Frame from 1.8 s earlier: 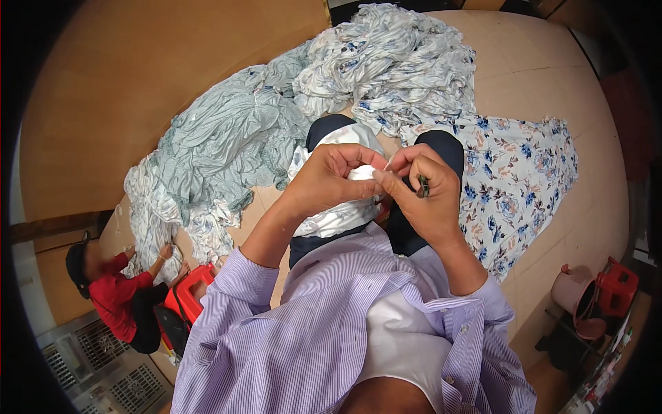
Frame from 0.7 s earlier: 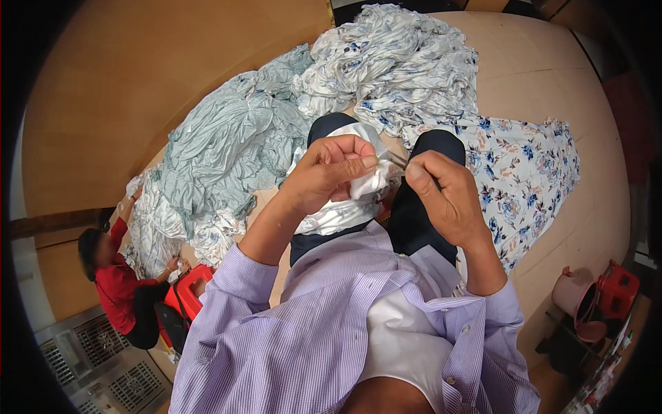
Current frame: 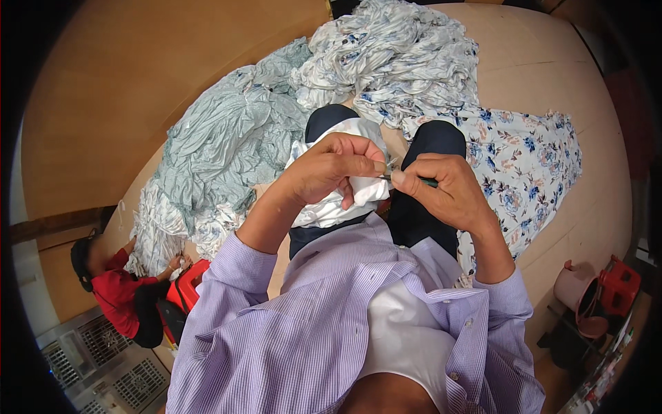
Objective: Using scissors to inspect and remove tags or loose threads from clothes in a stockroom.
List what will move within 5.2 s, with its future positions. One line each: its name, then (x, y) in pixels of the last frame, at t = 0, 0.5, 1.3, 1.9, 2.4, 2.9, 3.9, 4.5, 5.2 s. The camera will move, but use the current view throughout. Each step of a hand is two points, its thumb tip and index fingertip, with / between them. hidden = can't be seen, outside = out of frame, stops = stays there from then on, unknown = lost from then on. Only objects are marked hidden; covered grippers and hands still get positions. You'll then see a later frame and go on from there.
green-handled thread snips: (412, 179) (412, 182) (407, 188) (409, 189) (411, 186) (418, 178) (388, 163) (357, 129) (340, 149)
white floral garment: (341, 191) (340, 193) (341, 192) (340, 191) (343, 189) (346, 190) (340, 173) (328, 181) (311, 183)
left hand: (377, 167)/(381, 171) (378, 164)/(381, 166) (373, 155)/(374, 157) (374, 149)/(374, 152) (378, 146)/(378, 149) (381, 156)/(383, 150) (287, 199)/(290, 210) (263, 211)/(268, 224) (277, 185)/(260, 183)
right hand: (397, 182)/(406, 187) (398, 185)/(407, 191) (398, 192)/(409, 190) (400, 195)/(414, 192) (400, 193)/(415, 189) (396, 195)/(400, 191) (361, 187)/(368, 175) (341, 152)/(344, 130) (320, 178)/(323, 166)

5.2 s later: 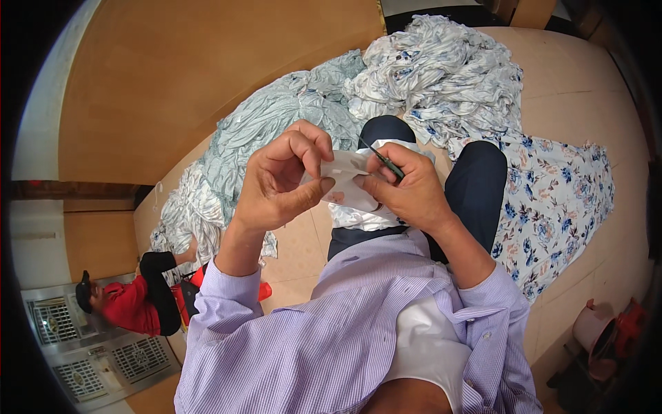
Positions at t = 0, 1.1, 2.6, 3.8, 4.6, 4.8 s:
green-handled thread snips: (386, 161) (416, 147) (420, 173) (445, 162) (452, 168) (451, 160)
white floral garment: (358, 188) (359, 177) (329, 196) (366, 194) (394, 206) (393, 201)
left hand: (327, 185)/(313, 180) (306, 148)/(306, 147) (161, 204)/(157, 223) (238, 185)/(239, 183) (426, 166)/(429, 160) (420, 157)/(422, 153)
right hand: (364, 187)/(369, 175) (407, 157)/(410, 146) (410, 186)/(410, 177) (434, 173)/(439, 166) stops

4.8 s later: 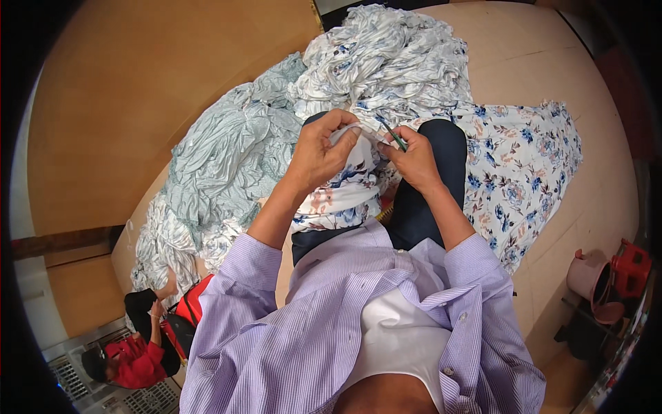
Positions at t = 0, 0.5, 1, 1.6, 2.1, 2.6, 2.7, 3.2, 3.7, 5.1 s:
green-handled thread snips: (394, 136) (404, 129) (379, 146) (397, 135) (389, 151) (395, 151) (390, 157) (389, 146) (391, 150) (388, 183)
white floral garment: (339, 186) (334, 189) (334, 187) (334, 184) (303, 190) (305, 194) (305, 195) (304, 194) (300, 192) (316, 204)
left hand: (355, 135)/(357, 131) (344, 136)/(345, 129) (306, 158)/(309, 155) (274, 172)/(273, 168) (347, 154)/(353, 155) (339, 150)/(340, 147) (341, 152)/(341, 149) (346, 161)/(342, 162) (365, 176)/(366, 171) (356, 164)/(357, 169)
right hand: (382, 151)/(387, 146) (389, 145)/(396, 143) (380, 155)/(375, 145) (386, 140)/(384, 129) (375, 154)/(373, 139) (375, 162)/(376, 148) (371, 160)/(371, 149) (374, 159)/(375, 153) (373, 168)/(375, 158) (376, 187)/(377, 187)

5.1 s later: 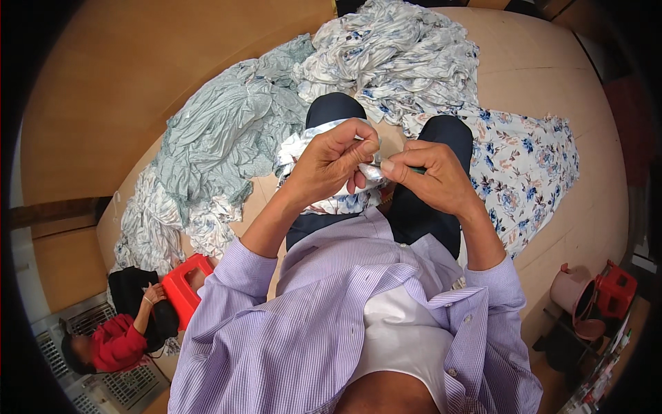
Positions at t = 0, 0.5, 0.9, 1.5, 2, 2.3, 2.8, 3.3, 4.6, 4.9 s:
green-handled thread snips: (401, 169) (407, 165) (401, 147) (405, 109) (438, 102) (449, 101) (457, 80) (445, 86) (386, 161) (404, 164)
white floral garment: (326, 181) (330, 185) (341, 180) (341, 159) (344, 150) (349, 153) (363, 149) (367, 152) (343, 168) (350, 171)
left hand: (374, 144)/(373, 150) (366, 135)/(366, 135) (368, 152)/(370, 134) (284, 128)/(271, 122) (137, 185)/(144, 185) (140, 188)/(146, 188) (310, 129)/(299, 112) (390, 87)/(387, 73) (352, 124)/(363, 130) (359, 126)/(367, 126)
right hand: (390, 171)/(388, 171) (386, 178)/(386, 170) (389, 163)/(390, 154) (399, 119)/(401, 112) (432, 110)/(435, 105) (444, 107)/(446, 103) (451, 80)/(455, 79) (437, 97)/(439, 92) (402, 162)/(386, 144) (406, 171)/(399, 152)

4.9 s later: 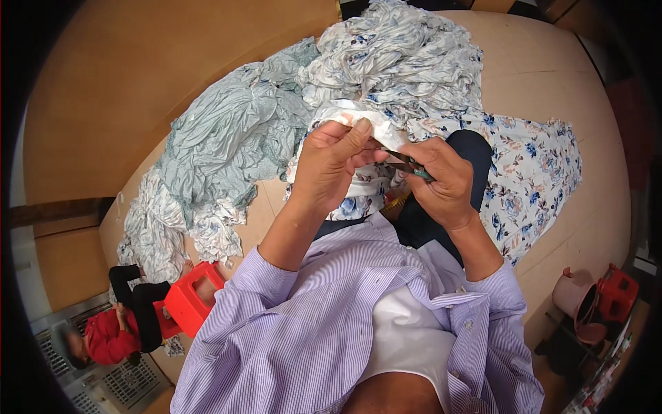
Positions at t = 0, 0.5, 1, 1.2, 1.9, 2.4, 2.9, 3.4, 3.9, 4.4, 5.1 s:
green-handled thread snips: (408, 165) (419, 162) (455, 115) (463, 100) (584, 129) (375, 100) (351, 25) hidden hidden hidden hidden
white floral garment: (354, 171) (360, 173) (366, 175) (351, 161) (386, 158) (330, 173) (343, 147) (324, 138) (320, 120) (328, 81) (248, 292)
left hand: (363, 127)/(371, 127) (371, 134)/(376, 126) (403, 127)/(401, 114) (441, 171)/(438, 149) (310, 157)/(307, 149) (312, 99)/(308, 98) (318, 104)/(301, 97) (276, 70)/(281, 74) (278, 79)/(274, 74) (330, 117)/(331, 115) (261, 89)/(275, 88)
right hand: (410, 172)/(403, 152) (414, 172)/(415, 148) (439, 126)/(439, 114) (450, 109)/(446, 103) (570, 134)/(567, 134) (354, 119)/(364, 96) (353, 57)/(343, 50) (366, 58)/(366, 40) (331, 24)/(333, 25) outside outside

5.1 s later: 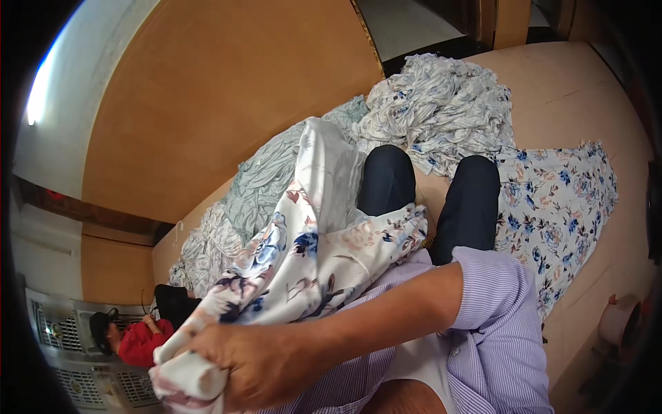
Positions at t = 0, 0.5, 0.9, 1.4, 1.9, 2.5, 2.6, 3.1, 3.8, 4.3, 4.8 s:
green-handled thread snips: hidden (315, 155) (339, 113) (318, 130) (287, 182) (317, 235) (319, 239) (454, 117) (496, 139) (519, 154) (515, 138)
white floral garment: (305, 248) (322, 196) (333, 187) (344, 179) (354, 164) (347, 175) (343, 174) (382, 185) (395, 161) (387, 173) (386, 171)
left hand: (323, 132)/(333, 132) (320, 123)/(329, 122) (325, 122)/(335, 122) (344, 125)/(353, 126) (355, 126)/(363, 127) (348, 106)/(357, 109) (349, 104)/(359, 106) (354, 185)/(360, 175) (184, 174)/(191, 161) (128, 122)/(136, 113) (122, 122)/(127, 118)
right hand: (192, 395)/(187, 388) (325, 173)/(324, 155) (336, 133)/(339, 122) (323, 146)/(323, 134) (297, 203)/(291, 187) (327, 263)/(318, 244) (328, 267)/(319, 248) (445, 137)/(446, 136) (553, 136)/(547, 142) (508, 155)/(512, 164) (494, 147)/(500, 154)

